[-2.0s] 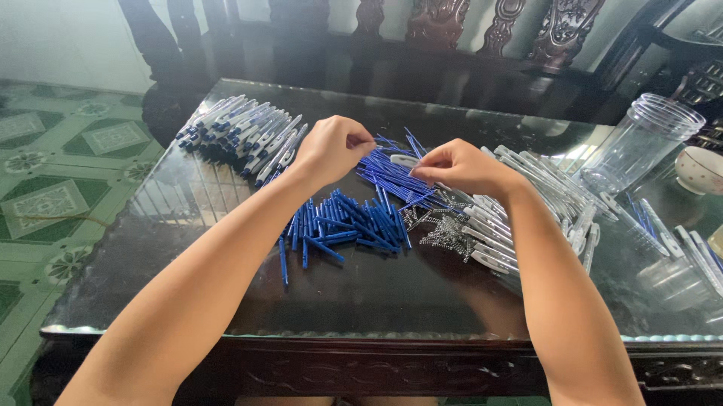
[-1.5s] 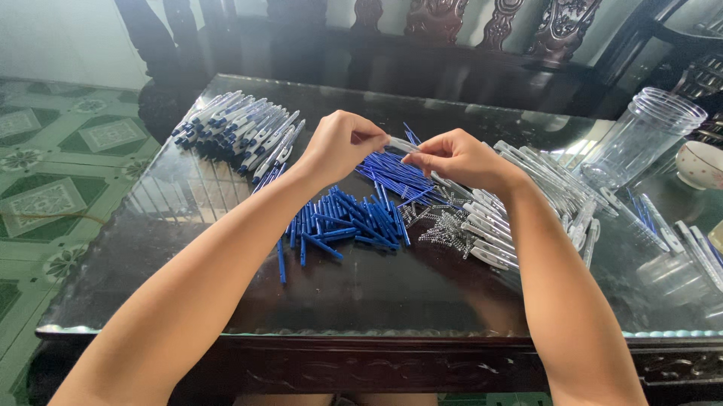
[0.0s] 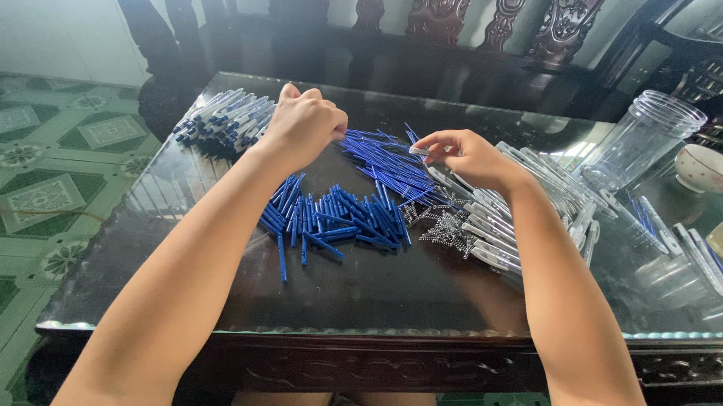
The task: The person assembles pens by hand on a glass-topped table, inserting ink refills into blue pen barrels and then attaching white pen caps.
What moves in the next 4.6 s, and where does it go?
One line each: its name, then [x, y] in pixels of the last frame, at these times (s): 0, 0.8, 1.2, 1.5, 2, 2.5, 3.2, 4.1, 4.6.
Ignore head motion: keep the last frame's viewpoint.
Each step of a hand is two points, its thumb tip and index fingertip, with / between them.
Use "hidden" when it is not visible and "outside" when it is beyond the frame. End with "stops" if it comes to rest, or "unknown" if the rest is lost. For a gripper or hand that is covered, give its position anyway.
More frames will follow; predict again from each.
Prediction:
white translucent pen cap: [429, 153] [423, 160] [429, 154] [444, 147] [440, 150] [420, 149] [416, 147] [422, 136] [420, 137]
blue pen barrel: hidden hidden hidden [381, 192] [364, 147] [343, 90] [356, 106] [361, 116] [365, 129]
left hand: [341, 133]/[331, 137] [356, 137]/[348, 145] [382, 149]/[379, 135] [383, 183]/[380, 185] [381, 171]/[379, 180] [359, 99]/[349, 60] [366, 106]/[364, 94] [382, 125]/[380, 116] [384, 135]/[384, 123]
right hand: [434, 158]/[415, 151] [422, 165]/[397, 150] [416, 156]/[395, 147] [434, 151]/[417, 141] [433, 151]/[417, 145] [419, 137]/[399, 133] [416, 138]/[395, 129] [407, 138]/[399, 111] [405, 145]/[405, 113]

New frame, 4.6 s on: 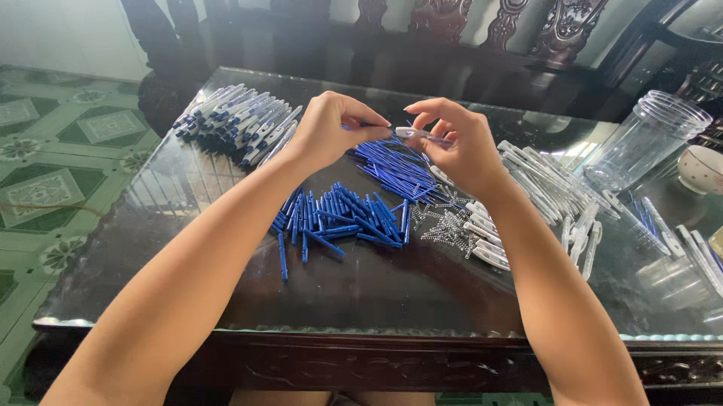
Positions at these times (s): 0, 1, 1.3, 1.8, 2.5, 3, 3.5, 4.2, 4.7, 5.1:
white translucent pen cap: [423, 135] [426, 130] [424, 132] [423, 132] [419, 137] [310, 89] [259, 101] hidden hidden hidden
blue pen barrel: [367, 126] [374, 126] [379, 127] [382, 129] [381, 134] hidden hidden hidden hidden hidden
white translucent pen cap: hidden hidden hidden hidden [453, 183] [453, 183] [453, 183] [443, 178] [448, 155] [422, 147]
left hand: [386, 132]/[386, 120] [382, 129]/[393, 105] [383, 131]/[399, 105] [385, 134]/[404, 109] [389, 146]/[393, 122] [275, 100]/[267, 106] [250, 122]/[245, 99] [297, 91]/[293, 94] [356, 113]/[350, 118] [421, 167]/[396, 141]
right hand: [407, 144]/[408, 111] [408, 135]/[410, 105] [405, 138]/[409, 109] [403, 140]/[411, 103] [402, 147]/[404, 100] [424, 151]/[434, 101] [448, 151]/[455, 147] [449, 184]/[444, 177] [452, 164]/[454, 161] [416, 140]/[406, 127]

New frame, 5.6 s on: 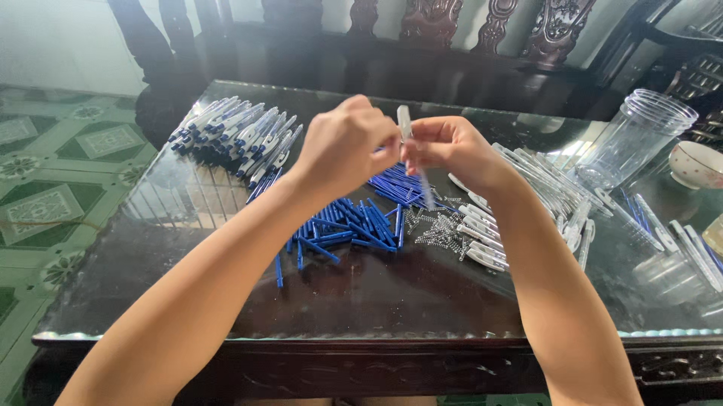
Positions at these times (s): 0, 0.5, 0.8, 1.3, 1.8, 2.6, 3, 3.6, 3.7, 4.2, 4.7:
white translucent pen cap: [413, 155] [407, 142] [419, 129] [404, 169] [399, 163] [407, 151] [407, 149] [407, 144] [406, 144] [413, 136] [406, 134]
blue pen barrel: hidden hidden hidden [346, 203] [345, 173] [343, 117] [344, 113] [322, 79] [321, 78] [320, 77] [360, 114]
thin blue ink refill: hidden hidden hidden hidden hidden [374, 142] [376, 138] [372, 110] [371, 110] [370, 110] hidden
left hand: [394, 143]/[383, 147] [375, 127]/[376, 132] [374, 131]/[374, 141] [336, 204]/[346, 196] [337, 176]/[340, 168] [353, 132]/[355, 129] [356, 125]/[359, 124] [327, 81]/[336, 83] [326, 79]/[335, 81] [326, 77]/[334, 79] [354, 95]/[378, 116]
right hand: [405, 147]/[393, 137] [407, 147]/[393, 132] [403, 138]/[397, 139] [394, 183]/[401, 178] [397, 174]/[395, 173] [382, 155]/[380, 156] [388, 153]/[384, 154] [401, 140]/[393, 134] [403, 133]/[395, 136] [406, 141]/[394, 131] [392, 141]/[390, 120]

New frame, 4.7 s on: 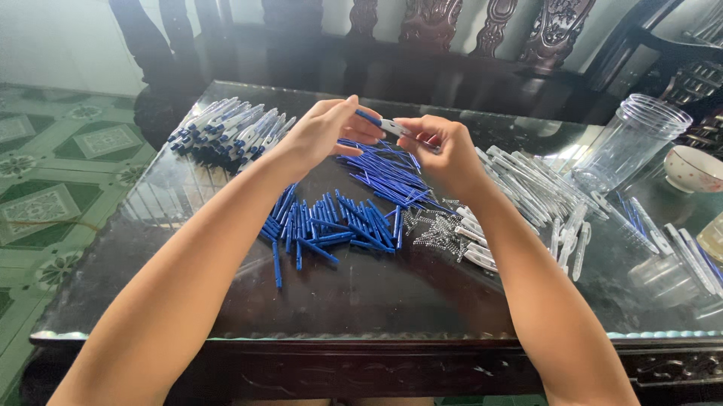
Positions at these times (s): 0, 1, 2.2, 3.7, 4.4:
white translucent pen cap: [409, 135] [405, 146] [307, 86] hidden hidden
blue pen barrel: [364, 115] [359, 133] hidden hidden hidden
left hand: [358, 96]/[381, 118] [374, 132]/[372, 142] [287, 91]/[269, 100] [312, 109]/[298, 116] [362, 161]/[353, 155]
right hand: [395, 142]/[393, 122] [388, 154]/[382, 134] [416, 152]/[421, 115] [414, 177]/[408, 170] [412, 184]/[411, 184]

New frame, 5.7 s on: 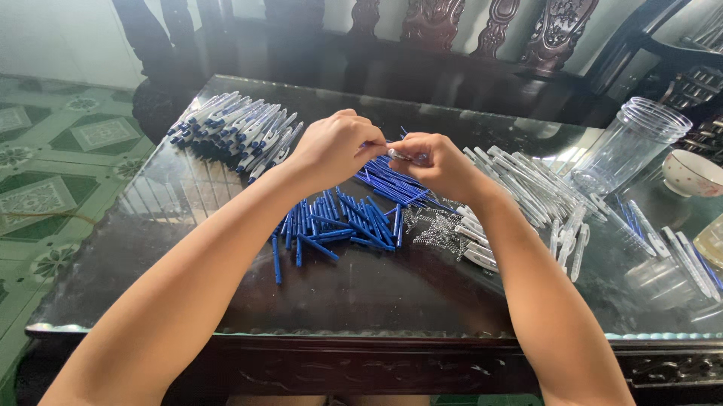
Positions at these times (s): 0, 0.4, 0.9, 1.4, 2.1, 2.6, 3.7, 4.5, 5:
white translucent pen cap: [408, 158] [407, 144] [415, 154] [432, 181] [465, 158] [438, 160] [434, 158] [424, 155] [425, 148]
blue pen barrel: hidden hidden hidden [353, 199] [365, 161] [357, 133] [356, 128] [354, 134] [345, 137]
thin blue ink refill: hidden hidden hidden hidden [425, 165] [393, 161] [391, 159] [386, 151] [384, 146]
left hand: [378, 148]/[373, 156] [385, 133]/[368, 154] [348, 207]/[357, 201] [350, 208]/[353, 203] [358, 160]/[382, 139] [364, 137]/[360, 122] [361, 130]/[358, 115] [375, 150]/[374, 138] [367, 143]/[369, 146]
right hand: [390, 165]/[384, 161] [388, 151]/[382, 137] [405, 149]/[413, 171] [413, 202]/[412, 199] [443, 173]/[440, 172] [411, 174]/[406, 171] [412, 170]/[406, 171] [395, 173]/[393, 166] [399, 161]/[391, 147]

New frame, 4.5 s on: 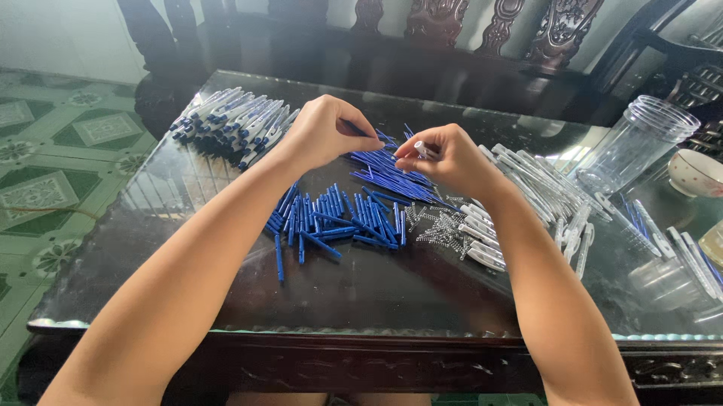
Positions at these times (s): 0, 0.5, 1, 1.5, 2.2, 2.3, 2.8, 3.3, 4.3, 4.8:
white translucent pen cap: [428, 152] [429, 145] [431, 139] [423, 142] [407, 139] [409, 138] [403, 138] [399, 144] [230, 93] hidden
blue pen barrel: [357, 131] [348, 134] [338, 112] [342, 119] [360, 131] [363, 128] [366, 133] [354, 137] hidden hidden
thin blue ink refill: [390, 148] [387, 143] [384, 122] [386, 132] hidden hidden hidden hidden hidden hidden
left hand: [378, 147]/[377, 135] [371, 140]/[373, 143] [358, 110]/[357, 115] [362, 125]/[362, 128] [365, 147]/[362, 123] [359, 129]/[354, 137] [370, 136]/[364, 140] [377, 145]/[372, 147] [235, 92]/[212, 101] [249, 77]/[237, 89]
right hand: [398, 170]/[397, 163] [402, 158]/[395, 144] [417, 146]/[420, 163] [412, 150]/[399, 124] [394, 148]/[391, 128] [398, 146]/[395, 127] [395, 142]/[389, 128] [387, 152]/[380, 128] [447, 165]/[450, 158] [475, 179]/[461, 169]

